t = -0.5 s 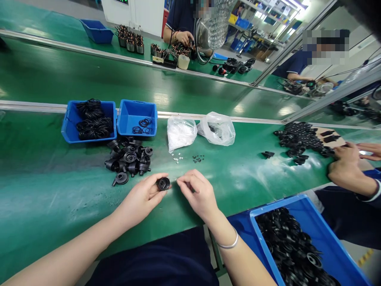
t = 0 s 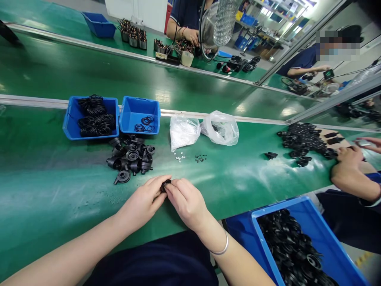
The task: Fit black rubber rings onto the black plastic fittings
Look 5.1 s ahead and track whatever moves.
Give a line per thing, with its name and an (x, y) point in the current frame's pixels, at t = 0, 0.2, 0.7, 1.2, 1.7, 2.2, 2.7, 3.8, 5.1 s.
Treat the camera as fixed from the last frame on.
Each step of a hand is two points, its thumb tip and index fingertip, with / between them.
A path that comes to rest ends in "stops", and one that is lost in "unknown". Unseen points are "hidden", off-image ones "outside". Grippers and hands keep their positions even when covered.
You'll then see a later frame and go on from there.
black plastic fitting: (166, 186) (165, 185) (169, 185) (167, 184) (167, 185) (167, 184) (166, 184) (240, 166) hidden
left hand: (166, 193)/(173, 178) (168, 193)/(173, 178) (174, 193)/(174, 178) (172, 192)/(173, 177) (169, 192)/(172, 178) (166, 192)/(172, 178) (169, 193)/(172, 178) (162, 183)/(160, 166) (166, 182)/(162, 176)
right hand: (169, 190)/(163, 189) (169, 190)/(162, 188) (200, 163)/(198, 163) (181, 180)/(180, 182) (172, 191)/(166, 185) (174, 197)/(165, 182) (176, 197)/(166, 184) (234, 167)/(239, 163) (203, 166)/(202, 166)

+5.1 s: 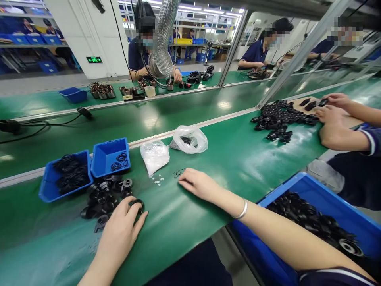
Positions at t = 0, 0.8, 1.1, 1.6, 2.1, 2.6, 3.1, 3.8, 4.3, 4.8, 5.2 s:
black plastic fitting: (136, 207) (104, 225) (97, 221) (108, 219) (126, 220) (127, 221) (132, 218) (134, 218) (135, 217) (138, 217) (136, 220)
left hand: (144, 213)/(141, 208) (117, 210)/(135, 205) (118, 207)/(132, 204) (128, 209)/(135, 202) (143, 222)/(145, 205) (140, 223)/(146, 205) (149, 223)/(150, 206) (149, 223)/(150, 207) (146, 223)/(149, 207) (144, 224)/(149, 206) (142, 219)/(150, 208)
right hand: (180, 183)/(179, 183) (161, 181)/(164, 180) (161, 179)/(162, 181) (162, 179)/(162, 183) (143, 216)/(140, 219) (143, 222)/(136, 219) (183, 175)/(182, 174) (150, 214)/(149, 216) (148, 223)/(139, 218) (154, 228)/(139, 216) (157, 222)/(144, 209)

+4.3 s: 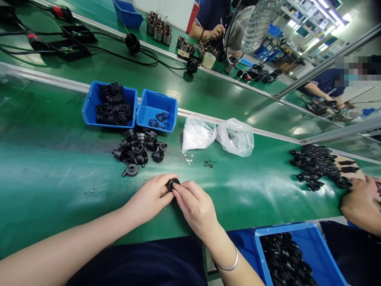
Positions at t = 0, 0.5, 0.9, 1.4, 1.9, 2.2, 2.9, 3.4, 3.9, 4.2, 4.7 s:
black plastic fitting: (173, 184) (172, 185) (173, 188) (169, 198) (317, 178) (317, 178) (317, 178) (317, 178) hidden hidden hidden
black plastic fitting: hidden hidden hidden hidden hidden (150, 161) (164, 179) (173, 183) (174, 180) (174, 179) (184, 184)
left hand: (174, 193)/(181, 180) (172, 192)/(179, 179) (176, 188)/(183, 181) (171, 197)/(183, 185) (143, 169)/(138, 159) (154, 177)/(153, 168) (165, 184)/(160, 177) (165, 171)/(173, 173) (167, 172)/(172, 171) (167, 176)/(168, 168) (171, 176)/(175, 173)
right hand: (177, 194)/(171, 185) (178, 200)/(170, 183) (185, 197)/(183, 182) (172, 204)/(167, 190) (246, 176)/(252, 170) (194, 166)/(192, 166) (193, 164)/(189, 165) (178, 185)/(174, 187) (172, 180)/(167, 184) (169, 180)/(166, 187) (211, 169)/(209, 168)

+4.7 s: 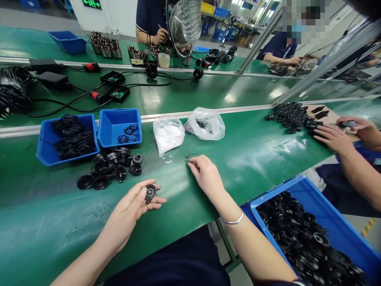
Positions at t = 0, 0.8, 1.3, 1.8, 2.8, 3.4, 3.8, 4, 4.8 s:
black plastic fitting: (149, 192) (153, 194) (157, 194) (158, 192) (159, 199) (184, 182) (256, 141) stops
black plastic fitting: (85, 182) (85, 182) (85, 182) (85, 182) (85, 182) (85, 182) (85, 178) (83, 180) (139, 195)
left hand: (146, 186)/(154, 181) (157, 199)/(159, 184) (155, 200)/(157, 184) (152, 200)/(156, 184) (153, 198)/(162, 189) (145, 197)/(147, 178) (84, 180)/(82, 172) (81, 178)/(83, 176) (142, 190)/(148, 180)
right hand: (190, 163)/(189, 163) (155, 193)/(153, 194) (158, 198)/(150, 195) (161, 205)/(144, 193) (159, 209)/(148, 193) (179, 189)/(181, 177) (204, 166)/(203, 163) (173, 165)/(171, 165) (174, 162)/(173, 165)

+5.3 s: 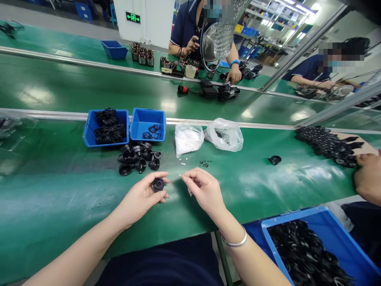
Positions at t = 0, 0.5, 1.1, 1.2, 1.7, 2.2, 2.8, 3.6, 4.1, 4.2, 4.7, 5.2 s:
black plastic fitting: (158, 185) (163, 188) (160, 186) (163, 187) (166, 192) (166, 192) (170, 194) (174, 193) (177, 191) (177, 191) (177, 191) (169, 195)
left hand: (167, 189)/(169, 175) (165, 193)/(170, 179) (165, 190)/(168, 175) (168, 192)/(168, 175) (175, 199)/(173, 181) (174, 197)/(173, 182) (169, 198)/(173, 183) (168, 197)/(172, 181) (167, 196)/(173, 181) (167, 196)/(174, 181) (168, 195)/(173, 181) (169, 190)/(176, 183)
right hand: (185, 177)/(183, 180) (169, 188)/(165, 191) (165, 185)/(162, 189) (178, 181)/(174, 182) (209, 168)/(206, 168) (185, 183)/(183, 184) (174, 197)/(167, 190) (173, 205)/(165, 188) (175, 206)/(165, 189) (174, 206)/(164, 189) (177, 203)/(168, 186) (177, 202)/(175, 184)

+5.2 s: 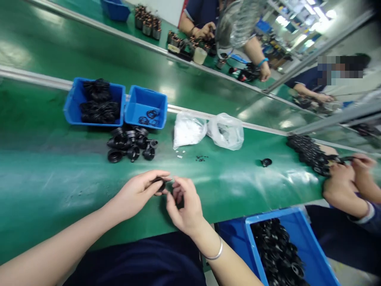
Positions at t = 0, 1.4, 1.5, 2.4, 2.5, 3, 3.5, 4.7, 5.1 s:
black plastic fitting: (160, 185) (276, 162) stops
black plastic fitting: (115, 156) (115, 156) (114, 156) (153, 170) (150, 172) (152, 174) stops
left hand: (163, 183)/(171, 176) (150, 160)/(147, 143) (148, 161)/(146, 147) (159, 174)/(160, 166) (161, 172)/(159, 169) (167, 179)/(162, 169) (163, 179)/(159, 171) (151, 166)/(163, 168) (154, 168)/(165, 169)
right hand: (171, 196)/(171, 178) (194, 163)/(192, 162) (186, 158)/(184, 158) (182, 158)/(180, 159) (183, 158)/(181, 160) (185, 158)/(182, 160) (185, 158)/(182, 160) (157, 183)/(152, 183) (159, 182)/(152, 179)

